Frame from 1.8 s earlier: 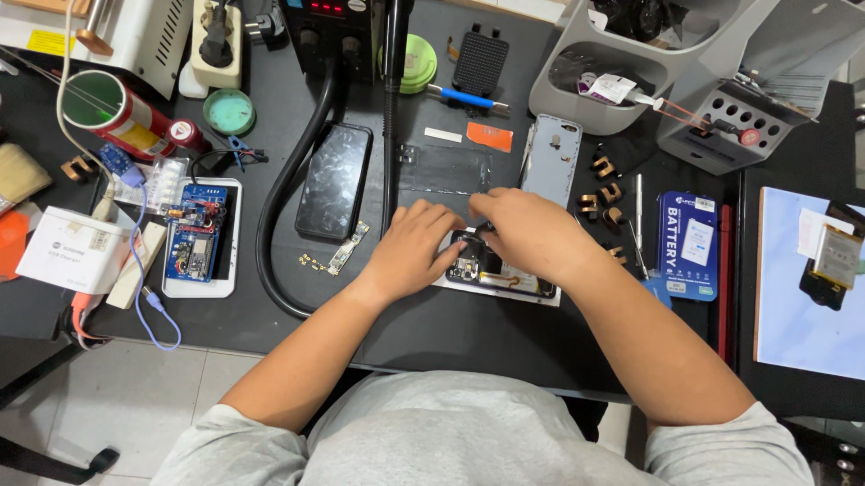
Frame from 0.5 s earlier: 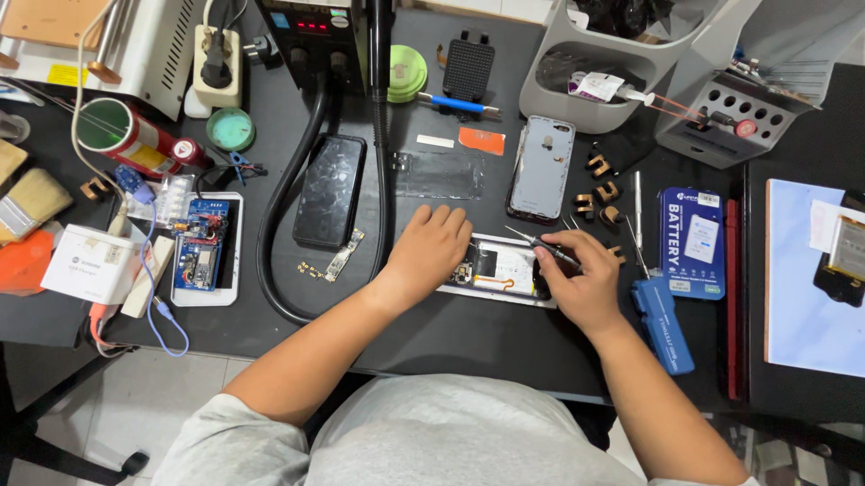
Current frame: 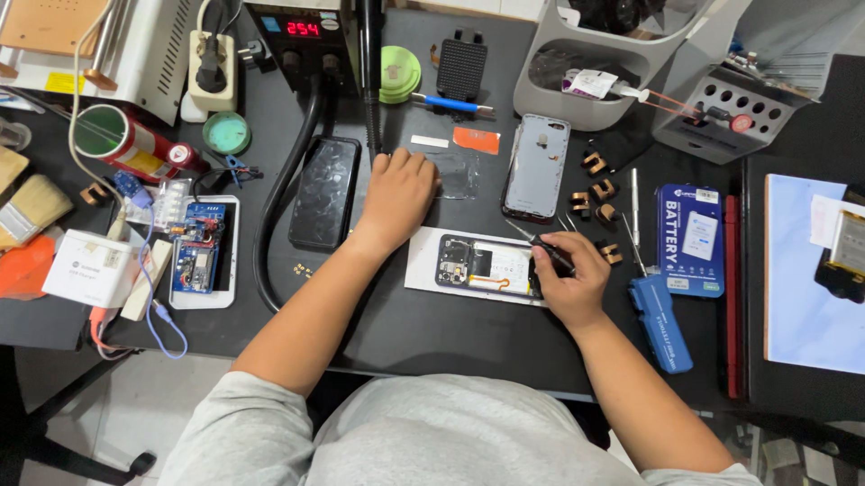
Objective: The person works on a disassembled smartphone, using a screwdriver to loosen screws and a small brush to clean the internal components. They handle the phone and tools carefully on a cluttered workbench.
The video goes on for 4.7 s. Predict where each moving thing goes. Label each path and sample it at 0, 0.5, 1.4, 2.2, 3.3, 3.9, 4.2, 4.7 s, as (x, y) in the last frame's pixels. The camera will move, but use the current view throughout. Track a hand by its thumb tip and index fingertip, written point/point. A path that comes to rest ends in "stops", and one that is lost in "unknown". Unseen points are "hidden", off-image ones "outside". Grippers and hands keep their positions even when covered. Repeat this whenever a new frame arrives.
black precision screwdriver: (542, 246) (545, 246) (543, 247) (544, 248) (521, 230) (478, 267) (477, 266) hidden
left hand: (444, 178)/(433, 172) (439, 205)/(440, 190) (462, 214)/(456, 208) (441, 178)/(441, 163) (450, 299)/(446, 234) (440, 294)/(444, 236) stops
right hand: (538, 247)/(546, 238) (539, 246)/(550, 239) (539, 246)/(550, 239) (539, 249)/(550, 240) (512, 236)/(527, 219) (462, 279)/(479, 248) (459, 280)/(475, 248) (446, 294)/(446, 280)

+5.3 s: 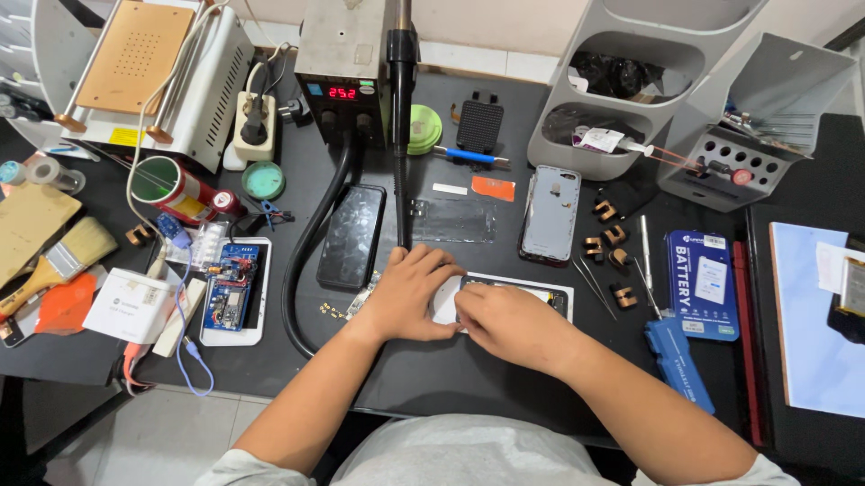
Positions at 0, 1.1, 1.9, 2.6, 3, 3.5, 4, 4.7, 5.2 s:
left hand: (456, 331)/(460, 274) (456, 328)/(460, 273) (457, 326)/(464, 270) (457, 326)/(465, 271) (458, 327)/(465, 272) (458, 327)/(465, 270) (457, 328)/(464, 271) (458, 328)/(465, 271) (462, 317)/(455, 306)
right hand: (469, 329)/(470, 320) (462, 326)/(467, 315) (478, 323)/(470, 311) (476, 318)/(470, 307) (471, 322)/(471, 309) (478, 321)/(475, 304) (480, 324)/(475, 304) (478, 322)/(479, 309) (481, 316)/(481, 302)

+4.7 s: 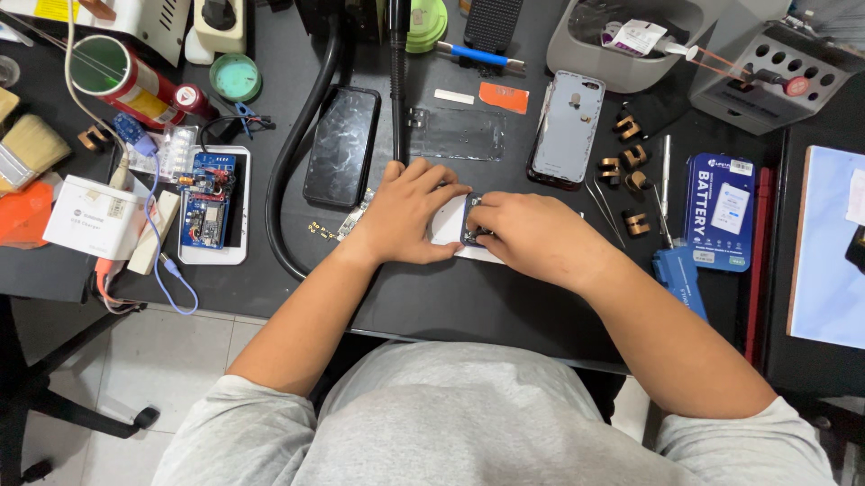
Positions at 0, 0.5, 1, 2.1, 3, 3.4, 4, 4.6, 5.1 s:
opened blue-edged smartphone: (473, 229) (473, 229) (473, 229) (525, 228) (493, 247) (491, 241) (490, 232) (505, 226) (509, 194)
black precision screwdriver: hidden (491, 225) (569, 230) (597, 224) (602, 211) (495, 179) (521, 182) stops
left hand: (456, 251)/(467, 190) (461, 239)/(455, 228) (451, 205)/(441, 199) (496, 263)/(513, 190) (465, 276)/(473, 219) (473, 270)/(470, 210) (469, 256)/(467, 200) (458, 237)/(503, 180) (494, 191)/(446, 135)
right hand: (478, 245)/(480, 231) (483, 238)/(483, 223) (555, 235)/(565, 223) (573, 227)/(590, 221) (582, 215)/(590, 196) (509, 195)/(507, 181) (534, 179)/(530, 164) (551, 188)/(477, 198) (547, 231)/(501, 189)

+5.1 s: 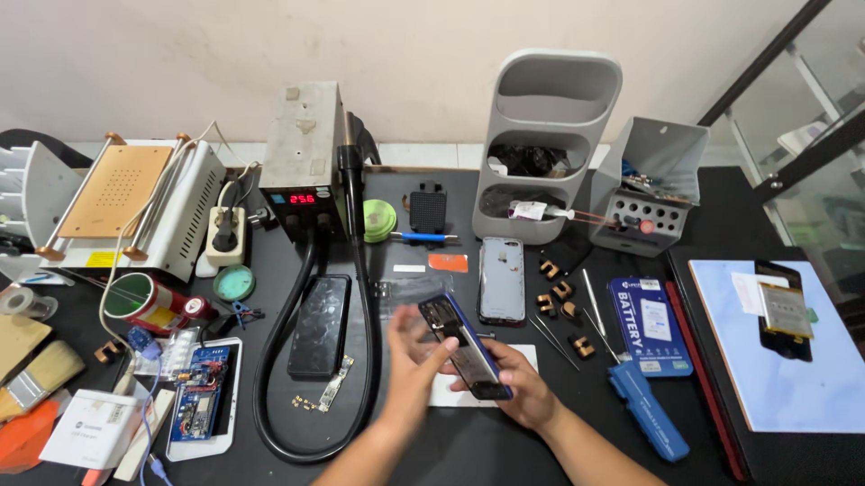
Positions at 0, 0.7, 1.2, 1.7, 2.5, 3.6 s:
opened blue-edged smartphone: (462, 346) (447, 338) (418, 330) (437, 331) (449, 332) (463, 341)
left hand: (454, 344)/(409, 303) (470, 356)/(443, 297) (418, 333)/(445, 297) (448, 328)/(464, 312) (465, 354)/(444, 300) (476, 377)/(443, 304)
right hand: (505, 372)/(461, 340) (473, 382)/(464, 344) (477, 363)/(477, 350) (477, 369)/(480, 349) (465, 393)/(466, 358) (478, 374)/(484, 331)

